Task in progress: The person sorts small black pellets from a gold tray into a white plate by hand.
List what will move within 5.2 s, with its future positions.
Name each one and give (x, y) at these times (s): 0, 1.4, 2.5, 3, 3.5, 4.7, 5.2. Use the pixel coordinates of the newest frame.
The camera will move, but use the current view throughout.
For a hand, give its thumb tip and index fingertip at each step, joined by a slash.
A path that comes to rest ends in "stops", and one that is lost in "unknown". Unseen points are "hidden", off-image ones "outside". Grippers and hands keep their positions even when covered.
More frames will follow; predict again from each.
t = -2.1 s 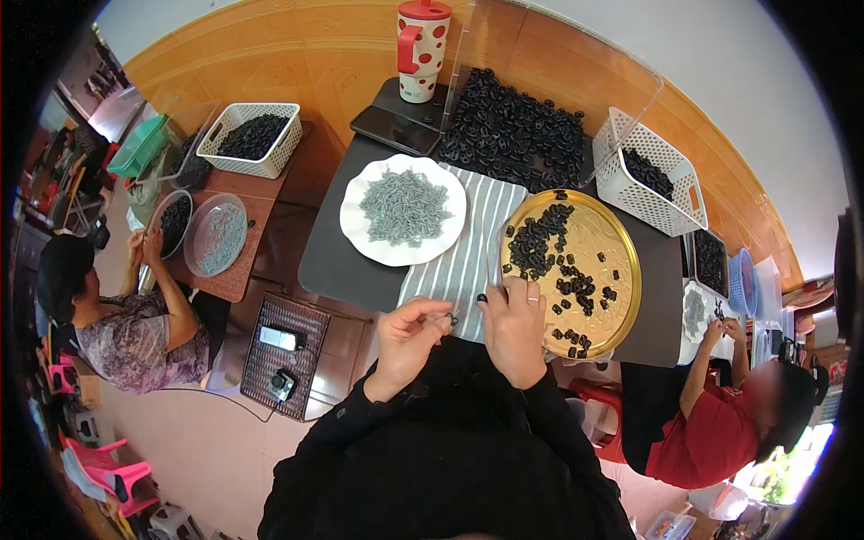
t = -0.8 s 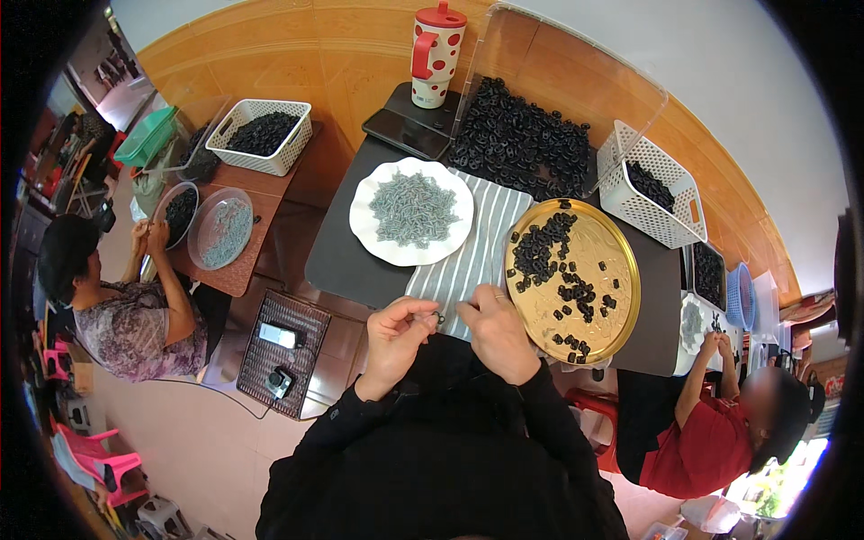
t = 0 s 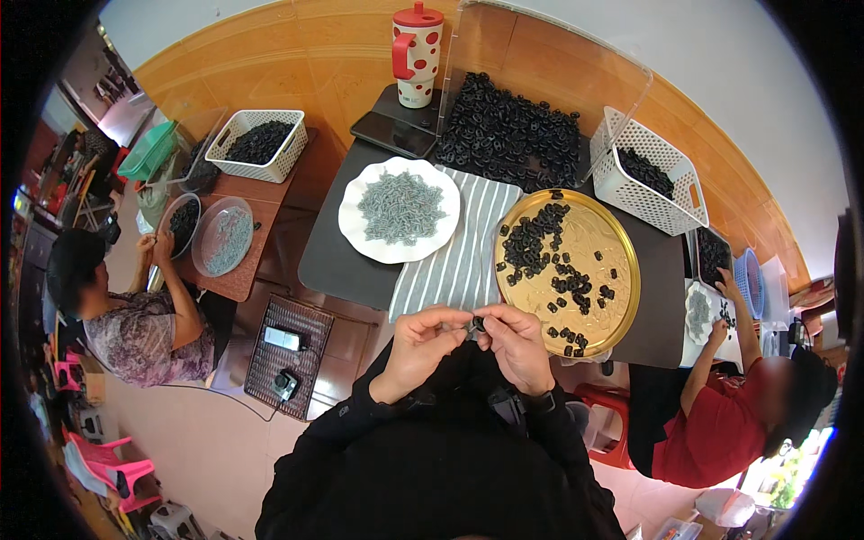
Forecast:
left hand: (462, 334)/(470, 315) (463, 332)/(469, 311) (467, 345)/(474, 326) (470, 344)/(476, 329) (463, 334)/(472, 312) (477, 336)/(485, 323) (498, 339)/(509, 334)
right hand: (487, 321)/(476, 312) (474, 335)/(479, 316) (479, 348)/(483, 323) (480, 345)/(486, 327) (673, 192)/(667, 184) (549, 291)/(553, 280) (497, 350)/(503, 309)

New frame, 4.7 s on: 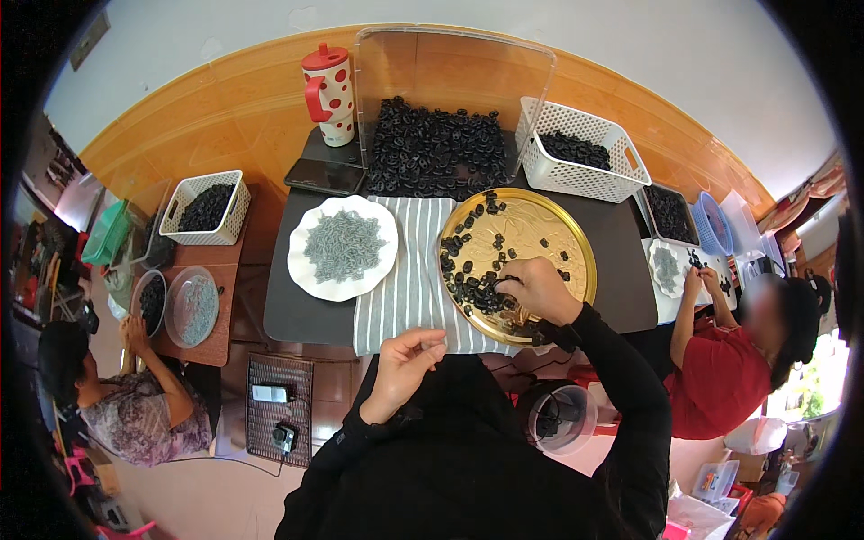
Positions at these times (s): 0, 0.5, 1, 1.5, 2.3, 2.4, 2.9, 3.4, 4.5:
left hand: (443, 349)/(447, 335) (462, 347)/(471, 340) (420, 313)/(421, 306) (461, 330)/(461, 319) (478, 340)/(484, 330) (477, 339)/(484, 330) (465, 341)/(473, 327) (464, 344)/(471, 329) (468, 350)/(475, 329)
right hand: (504, 290)/(505, 278) (464, 358)/(459, 318) (528, 301)/(525, 295) (523, 302)/(525, 295) (491, 336)/(489, 331) (490, 337)/(488, 333) (520, 325)/(515, 319) (508, 328)/(506, 322) (481, 341)/(483, 343)

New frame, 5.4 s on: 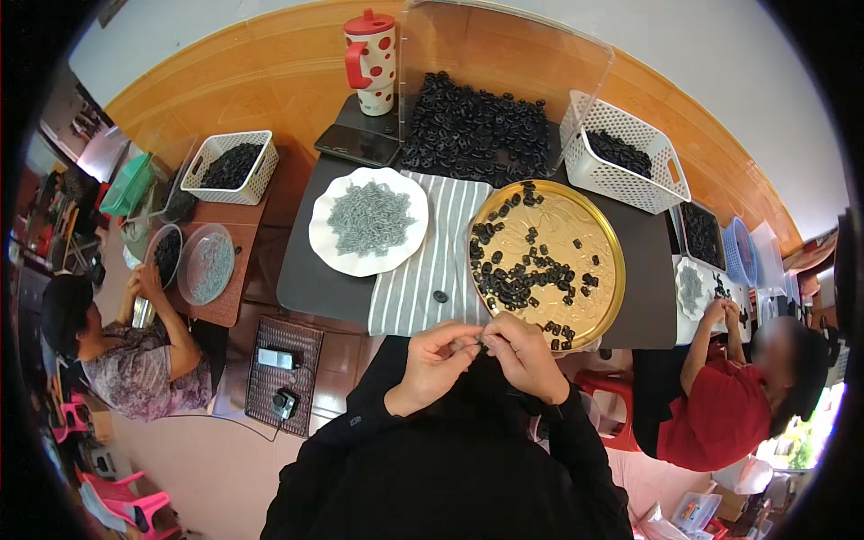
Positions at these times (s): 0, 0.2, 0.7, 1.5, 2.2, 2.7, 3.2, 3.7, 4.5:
black oval plastic shell: (440, 296) (440, 296) (439, 300) (443, 299) (460, 318) (461, 327) (463, 327) (459, 330) (468, 337)
small black insert with gray pins: (481, 339) (436, 340) (415, 330) (415, 330) (455, 333) hidden hidden hidden hidden
left hand: (474, 349)/(482, 329) (433, 344)/(438, 325) (409, 333)/(411, 313) (409, 334)/(412, 316) (447, 340)/(452, 311) (451, 343)/(458, 318) (453, 342)/(461, 318) (452, 339)/(457, 317) (458, 346)/(464, 325)
right hand: (489, 340)/(487, 335) (475, 322)/(472, 309) (451, 308)/(451, 305) (459, 306)/(456, 295) (469, 317)/(462, 310) (471, 326)/(464, 319) (472, 326)/(467, 320) (469, 330)/(463, 322) (470, 344)/(474, 323)

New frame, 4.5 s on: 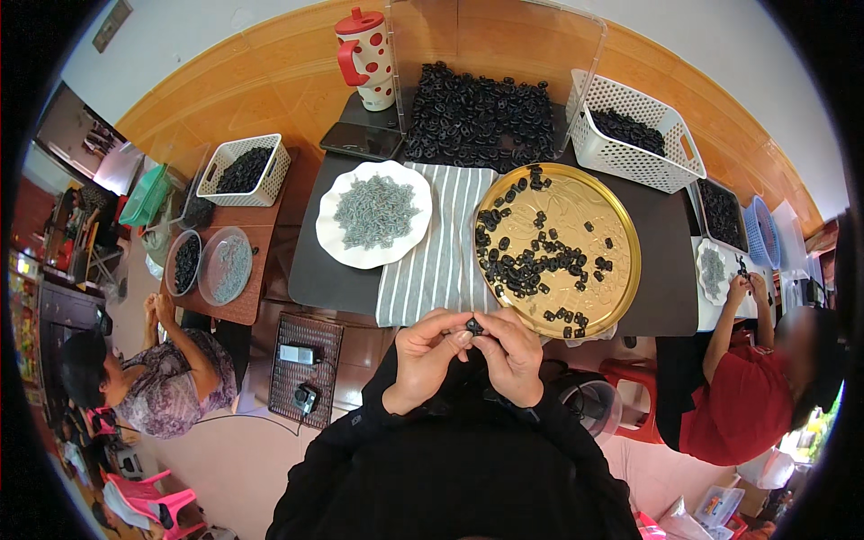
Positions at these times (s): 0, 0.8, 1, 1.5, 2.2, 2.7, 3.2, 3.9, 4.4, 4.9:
right hand: (477, 334)/(479, 312) (484, 335)/(484, 317) (540, 305)/(533, 291) (656, 165)/(653, 160) (561, 229)/(559, 221) (522, 223)/(515, 211) (565, 229)/(562, 228) (560, 247)/(560, 243) (533, 261)/(531, 258) (526, 307)/(524, 309)

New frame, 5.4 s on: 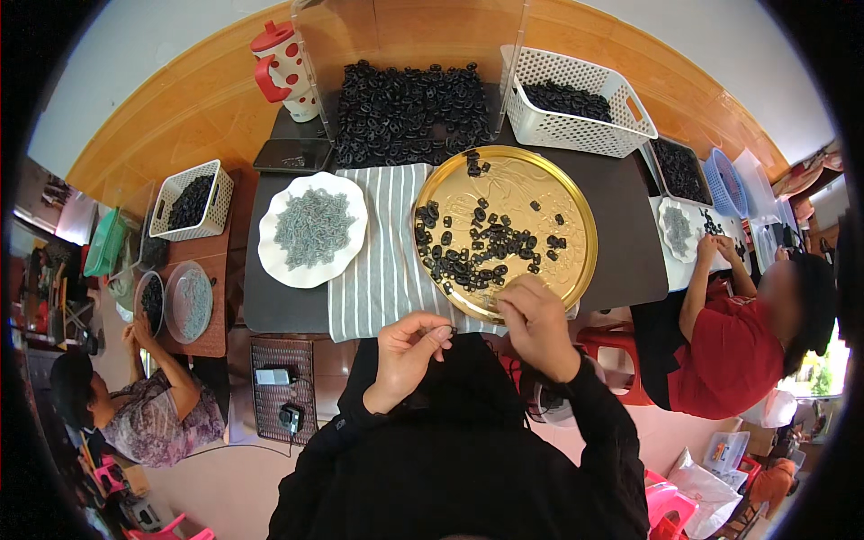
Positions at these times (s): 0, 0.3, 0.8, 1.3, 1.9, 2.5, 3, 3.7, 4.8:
small black insert with gray pins: (451, 331) (449, 327) (448, 325) (430, 311) (409, 296) (429, 308) (449, 320) (450, 323) (430, 319)
left hand: (445, 332)/(451, 323) (441, 329)/(447, 320) (440, 329)/(447, 317) (401, 309)/(405, 295) (401, 303)/(401, 291) (405, 301)/(416, 288) (439, 325)/(446, 309) (442, 332)/(449, 315) (428, 326)/(435, 306)
right hand: (502, 305)/(499, 301) (501, 297)/(499, 295) (499, 308)/(499, 300) (510, 292)/(516, 286) (512, 294)/(506, 288) (494, 306)/(490, 301) (462, 321)/(465, 302) (465, 323)/(465, 305) (510, 291)/(507, 270)

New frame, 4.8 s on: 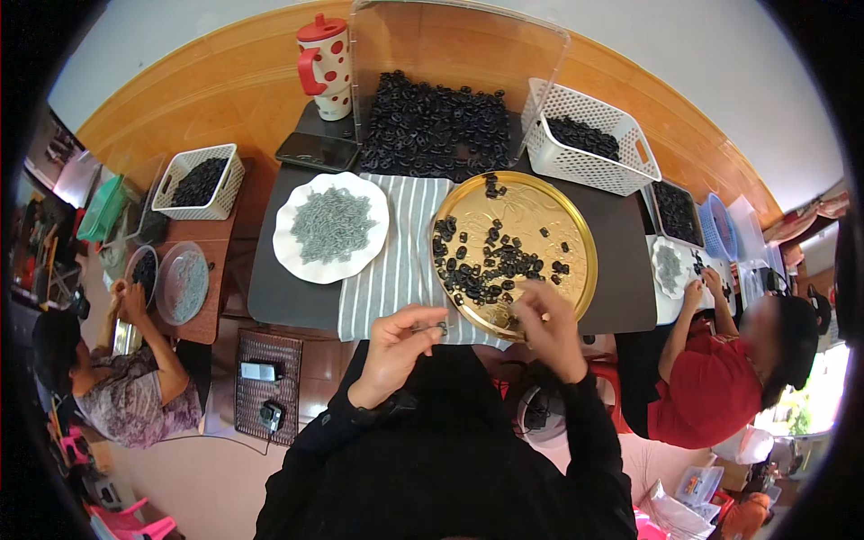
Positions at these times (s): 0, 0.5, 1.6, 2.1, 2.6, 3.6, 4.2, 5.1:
black oval plastic shell: hidden hidden (461, 322) (457, 328) (459, 332) (462, 333) (463, 337) (464, 349)
left hand: (439, 334)/(448, 315) (437, 332)/(447, 312) (444, 336)/(456, 317) (449, 338)/(458, 317) (448, 341)/(454, 319) (448, 339)/(453, 322) (451, 344)/(456, 324) (457, 352)/(461, 338)
right hand: (517, 309)/(517, 289) (517, 288)/(517, 280) (471, 326)/(465, 316) (468, 332)/(460, 319) (458, 345)/(459, 318) (461, 343)/(465, 318) (463, 345)/(466, 322) (472, 347)/(469, 333)

